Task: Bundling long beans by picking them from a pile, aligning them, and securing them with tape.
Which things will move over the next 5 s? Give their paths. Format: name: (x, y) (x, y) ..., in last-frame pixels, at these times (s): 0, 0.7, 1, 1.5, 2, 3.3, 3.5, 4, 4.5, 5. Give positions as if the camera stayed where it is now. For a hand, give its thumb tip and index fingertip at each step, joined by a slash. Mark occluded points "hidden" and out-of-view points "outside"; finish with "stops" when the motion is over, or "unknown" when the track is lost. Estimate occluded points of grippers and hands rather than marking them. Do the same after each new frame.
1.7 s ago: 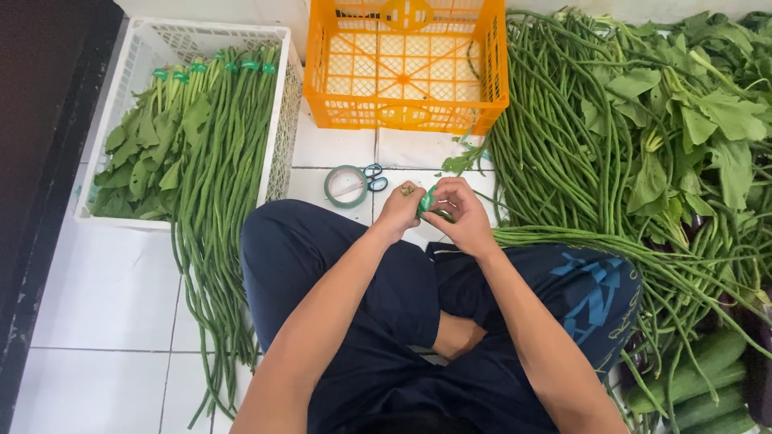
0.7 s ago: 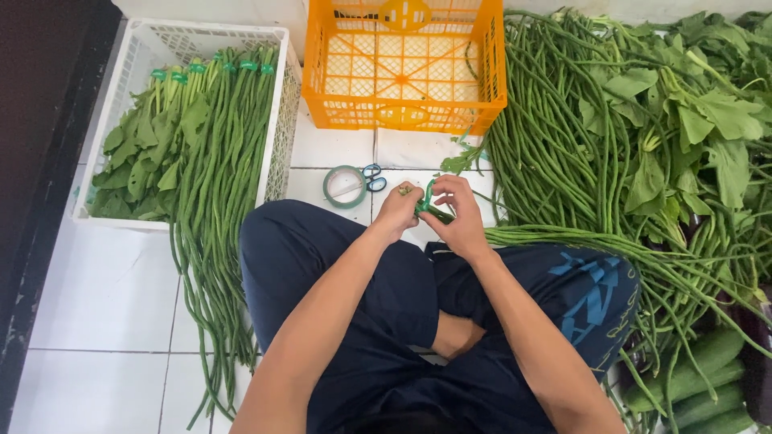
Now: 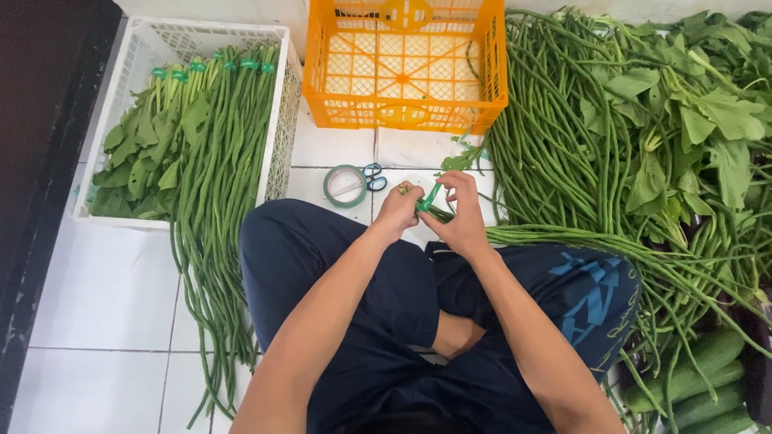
right hand: (418, 210)/(437, 180) (417, 219)/(432, 178) (421, 219)/(433, 178) (421, 223)/(431, 177) (420, 218)/(446, 176) (425, 216)/(435, 177) (424, 214)/(426, 177) (421, 210)/(438, 179) (421, 213)/(420, 193) (425, 209)/(429, 189)

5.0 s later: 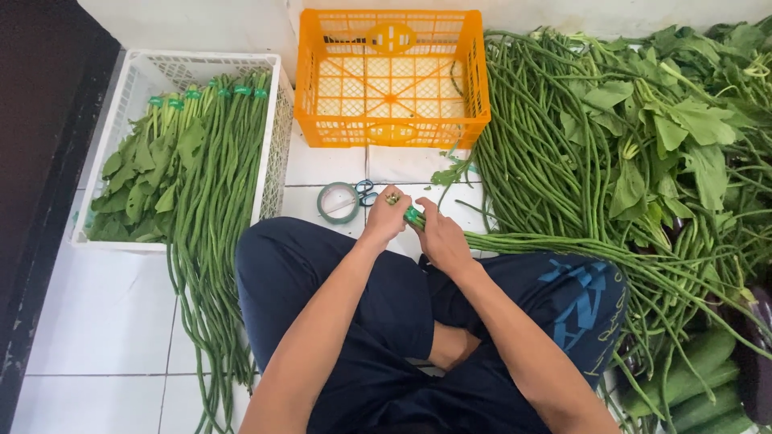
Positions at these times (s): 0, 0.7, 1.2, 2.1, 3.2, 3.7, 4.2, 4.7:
left hand: (408, 197)/(407, 203) (411, 199)/(407, 206) (424, 218)/(436, 188) (423, 210)/(423, 204) (422, 208)/(420, 206) (418, 209)/(416, 205) (413, 209)/(414, 200) (412, 213)/(414, 195)
right hand: (416, 222)/(419, 202) (416, 229)/(425, 227) (428, 215)/(441, 221) (431, 207)/(442, 213) (434, 206)/(431, 216) (425, 209)/(427, 210) (422, 208)/(427, 201) (424, 208)/(433, 197)

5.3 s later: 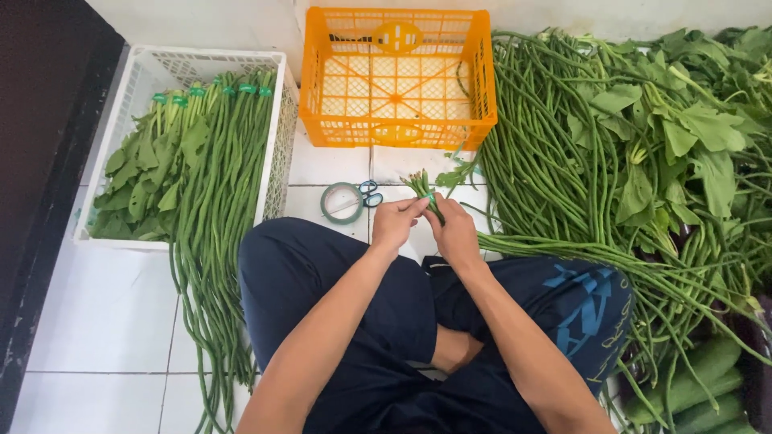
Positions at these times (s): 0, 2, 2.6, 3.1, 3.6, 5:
taped bundle of long beans: (558, 246) hidden hidden outside (209, 223) (174, 218)
right hand: (424, 211)/(432, 194) (396, 244)/(395, 229) (6, 377)/outside (181, 414)/(174, 373) (224, 361)/(200, 362) (220, 362)/(195, 357)

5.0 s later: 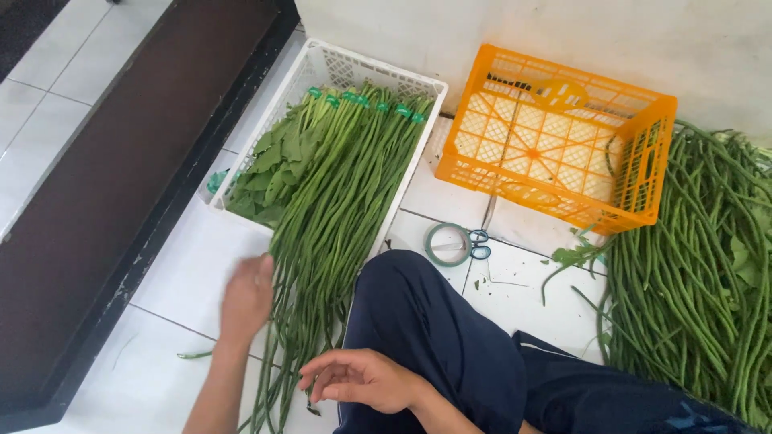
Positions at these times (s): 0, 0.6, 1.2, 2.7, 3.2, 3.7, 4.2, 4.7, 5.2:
left hand: (266, 261)/(266, 248) (345, 127)/(347, 116) (367, 133)/(362, 113) (341, 137)/(332, 114) (257, 283)/(260, 273) (266, 246)/(266, 234) (281, 242)/(275, 228) (490, 275)/(494, 263) (532, 312)/(527, 299)
right hand: (330, 391)/(307, 373) (336, 375)/(309, 366) (332, 377)/(305, 367) (337, 381)/(313, 364) (340, 384)/(316, 368) (347, 386)/(322, 370) (350, 384)/(327, 369) (455, 393)/(439, 363) (720, 309)/(753, 306)

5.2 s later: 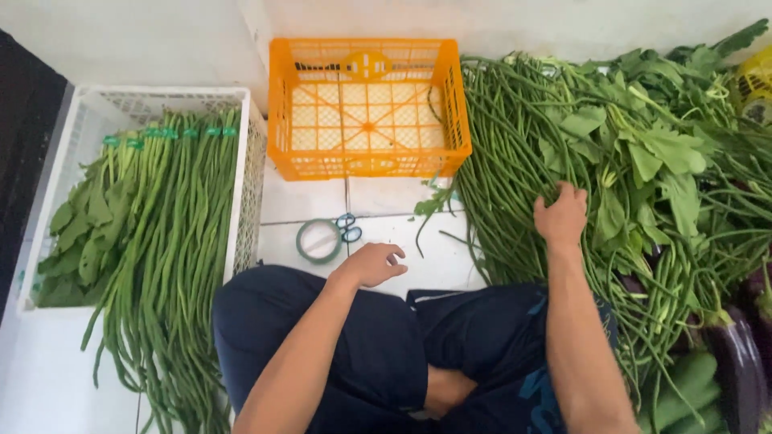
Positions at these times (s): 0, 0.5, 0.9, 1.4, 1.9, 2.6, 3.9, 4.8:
small bunch of long beans: hidden hidden (478, 264) (383, 289) (399, 280) (398, 273) (399, 296) (501, 245)
left hand: (404, 269)/(401, 259) (401, 265)/(399, 256) (409, 229)/(417, 234) (356, 192)/(380, 200) (319, 183)/(342, 180) (295, 183)/(313, 171) (290, 179)/(309, 177) (327, 191)/(341, 195)
right hand: (540, 201)/(559, 188) (534, 195)/(540, 197) (450, 238)/(442, 234) (386, 292)/(384, 299) (399, 285)/(403, 296) (400, 276)/(396, 281) (389, 298)/(396, 253) (600, 266)/(628, 268)

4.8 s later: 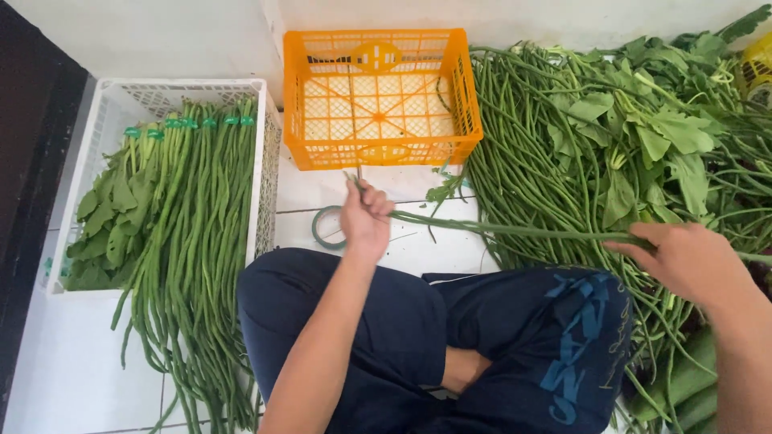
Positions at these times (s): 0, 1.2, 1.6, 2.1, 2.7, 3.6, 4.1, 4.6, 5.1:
small bunch of long beans: (519, 230) (478, 259) (470, 274) (471, 271) (474, 267) (467, 263) (507, 235) (507, 250) (513, 250)
left hand: (346, 179)/(360, 183) (384, 180)/(394, 190) (402, 191)/(420, 200) (364, 177)/(384, 179) (359, 174)/(377, 175) (342, 167)/(356, 179) (376, 183)/(383, 170) (370, 178)/(380, 180) (370, 180)/(379, 186)
right hand: (615, 250)/(641, 252) (534, 224)/(532, 221) (470, 289)/(470, 285) (472, 297)/(471, 296) (485, 286)/(485, 287) (459, 273)/(464, 264) (630, 262)/(640, 255) (637, 286)/(641, 264) (659, 295)/(672, 264)

